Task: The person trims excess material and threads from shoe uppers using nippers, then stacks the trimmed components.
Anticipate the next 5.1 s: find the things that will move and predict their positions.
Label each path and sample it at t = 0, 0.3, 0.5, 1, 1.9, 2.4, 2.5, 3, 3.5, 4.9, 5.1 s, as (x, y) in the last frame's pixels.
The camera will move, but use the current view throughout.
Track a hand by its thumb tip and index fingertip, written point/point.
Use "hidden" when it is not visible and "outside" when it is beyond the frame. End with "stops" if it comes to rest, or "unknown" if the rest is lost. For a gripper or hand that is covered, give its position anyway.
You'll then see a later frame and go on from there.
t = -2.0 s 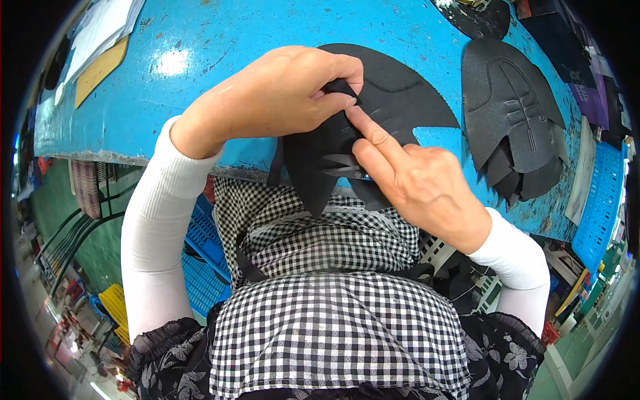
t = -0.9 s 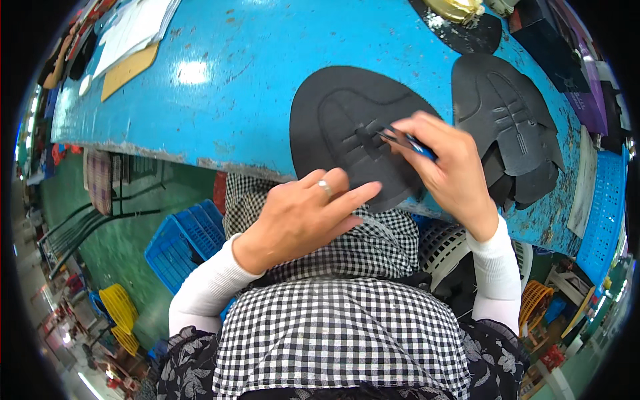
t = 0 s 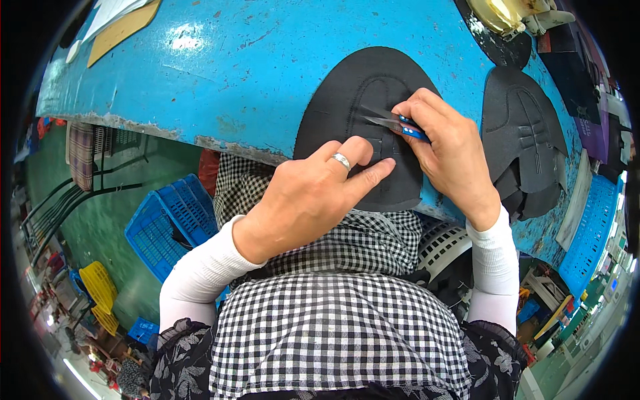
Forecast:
blue-handled thread nippers: (402, 126) (402, 128) (408, 125) (414, 140) (420, 147) (419, 146) (425, 145) (420, 130) (428, 125) (420, 151) (450, 126)
right hand: (400, 130)/(401, 114) (392, 132)/(395, 115) (398, 131)/(401, 114) (394, 149)/(399, 126) (401, 155)/(401, 147) (399, 151)/(402, 144) (397, 150)/(401, 141) (393, 134)/(400, 122) (402, 117)/(410, 111) (403, 155)/(403, 138) (406, 134)/(411, 123)

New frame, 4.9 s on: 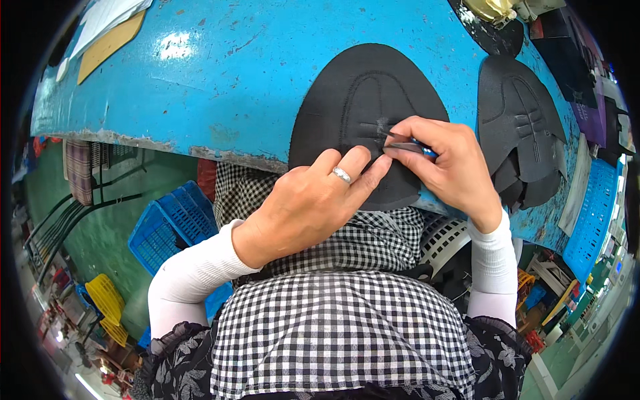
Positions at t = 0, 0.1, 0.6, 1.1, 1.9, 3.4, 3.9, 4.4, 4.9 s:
black shoe upper: (367, 122) (365, 123) (365, 122) (364, 122) (366, 124) (383, 124) (383, 125) (384, 126) (378, 123)
blue-handled thread nippers: (415, 146) (445, 118) (422, 138) (421, 133) (450, 126) (427, 190) (419, 190) (420, 191) (399, 199)
left hand: (341, 184)/(380, 159) (341, 184)/(382, 158) (338, 185)/(387, 175) (342, 186)/(380, 158) (332, 174)/(367, 159) (363, 122)/(370, 108) (361, 112)/(359, 106) (361, 123)/(360, 112) (371, 117)/(364, 106)
right hand: (399, 151)/(397, 134) (401, 129)/(405, 118) (392, 149)/(397, 138) (390, 146)/(395, 135) (418, 133)/(413, 124) (413, 183)/(412, 168) (403, 180)/(404, 166) (404, 180)/(405, 164) (400, 186)/(397, 176)

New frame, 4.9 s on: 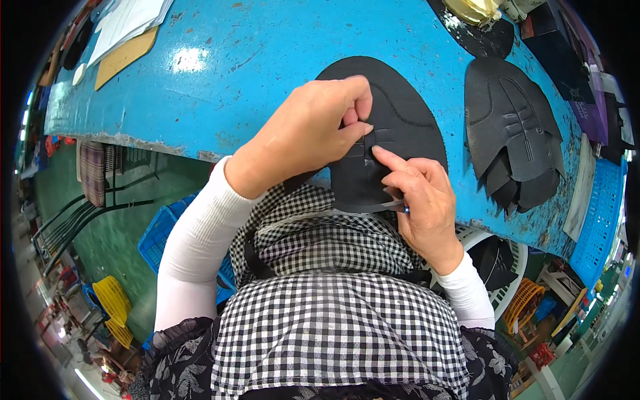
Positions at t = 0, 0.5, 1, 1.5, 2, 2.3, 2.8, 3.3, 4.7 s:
black shoe upper: (370, 130) (368, 128) (368, 126) (365, 123) (362, 124) (364, 120) (370, 124) (512, 132) hidden
blue-handled thread nippers: (392, 203) (371, 199) (356, 212) (358, 204) (358, 207) (354, 142) (391, 185) (543, 197) (509, 128)
stack of black shoe uppers: (514, 131) (514, 131) (514, 131) (514, 131) (514, 131) (514, 131) (514, 131) (514, 131) (408, 176)
left hand: (363, 125)/(355, 115) (358, 93)/(358, 92) (352, 85)/(356, 82) (359, 101)/(339, 90) (346, 86)/(329, 78) (332, 73)/(332, 67) (293, 213)/(295, 204) (368, 238)/(383, 225) (388, 182)/(383, 100)
right hand: (395, 190)/(389, 180) (388, 195)/(384, 186) (376, 197)/(380, 198) (373, 192)/(376, 191) (369, 194)/(371, 190) (370, 143)/(370, 133) (378, 176)/(382, 143) (532, 180)/(530, 160) (484, 121)/(464, 112)

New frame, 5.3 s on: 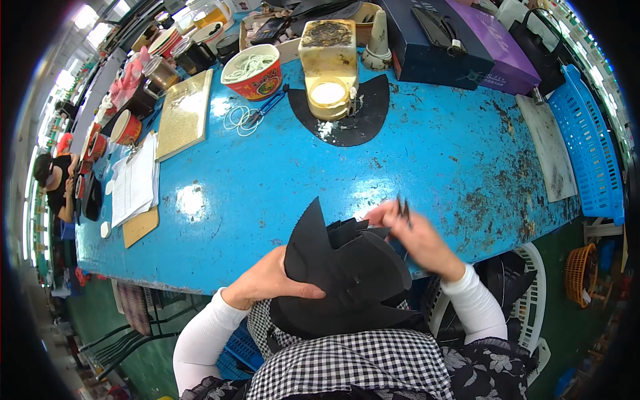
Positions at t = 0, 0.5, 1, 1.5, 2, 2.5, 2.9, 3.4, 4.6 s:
blue-handled thread nippers: (404, 212) (424, 186) stops
stack of black shoe uppers: (343, 275) (307, 264) (299, 224) (295, 195) (292, 224) (316, 246) (290, 228) stops
left hand: (322, 300)/(324, 249) (253, 289)/(265, 241) (225, 228)/(244, 206) (284, 259)/(247, 207) (275, 249)/(236, 213) (291, 263)/(285, 246) (278, 257)/(268, 233) (217, 207)/(215, 229) (249, 237)/(260, 234)
right hand: (388, 217)/(376, 209) (401, 248)/(389, 202) (333, 258)/(343, 178) (334, 245)/(355, 172) (329, 297)/(388, 158) (369, 268)/(362, 253) (341, 235)/(343, 200) (368, 220)/(374, 226) (279, 273)/(271, 248)

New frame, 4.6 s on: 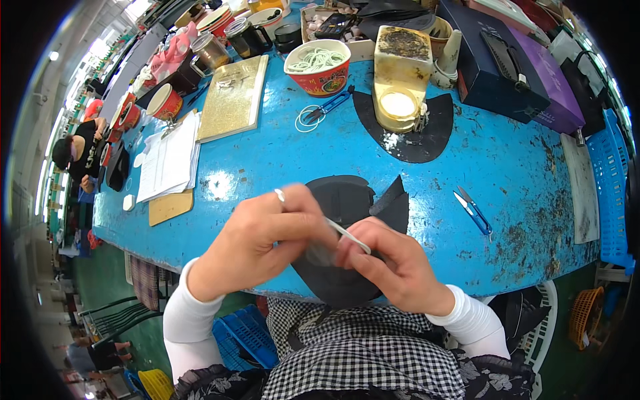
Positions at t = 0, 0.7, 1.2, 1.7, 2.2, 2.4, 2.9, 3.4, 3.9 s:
stack of black shoe uppers: (355, 230) (355, 230) (344, 233) (325, 329) (316, 343) (291, 316) (232, 348) (222, 338) (222, 338)
white rubber band: (347, 235) (314, 212) (310, 224) (317, 294) (282, 330) (284, 340) (216, 353) hidden hidden
left hand: (311, 244)/(329, 244) (347, 204)/(331, 148) (334, 240)/(335, 200) (303, 365)/(296, 339) (281, 380)/(260, 355) (279, 356)/(249, 331) (218, 364)/(218, 358) (267, 312)/(265, 303) (334, 296)/(328, 290)
right hand: (339, 286)/(334, 258) (321, 257)/(314, 259) (324, 274)/(313, 266) (412, 242)/(381, 241) (324, 290)/(316, 297) (302, 299)/(294, 287) (290, 257)/(285, 253) (324, 274)/(314, 273) (546, 325)/(546, 314)

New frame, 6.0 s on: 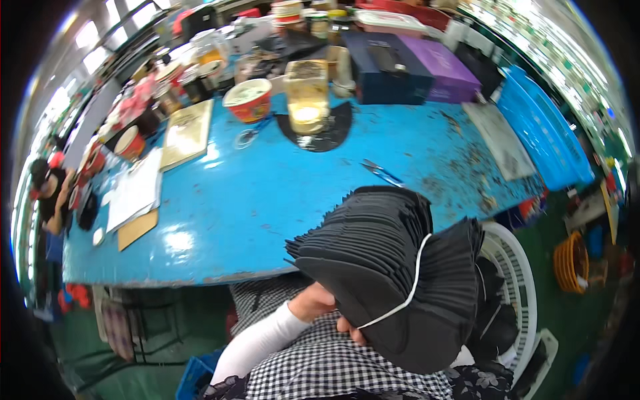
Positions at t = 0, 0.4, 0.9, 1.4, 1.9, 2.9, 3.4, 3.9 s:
thick bundle of black shoe uppers: (395, 275) (330, 268) (245, 219) (196, 198) (219, 246) (250, 265) (261, 289) (256, 300)
white rubber band: (412, 292) (335, 282) (288, 222) (259, 224) (269, 298) (204, 370) (206, 353) hidden
left hand: (320, 298)/(364, 270) (281, 293)/(279, 264) (271, 295)/(182, 261) (251, 284)/(219, 270) (264, 311)/(257, 322) (197, 363)/(205, 376) (201, 343)/(200, 349) (147, 358)/(153, 370)
right hand: (375, 277)/(345, 304) (385, 316)/(376, 262) (318, 214)/(290, 214) (263, 235)/(252, 216) (254, 227)/(246, 222) (271, 241)/(260, 249) (264, 262)/(257, 267) (259, 268)/(253, 276)

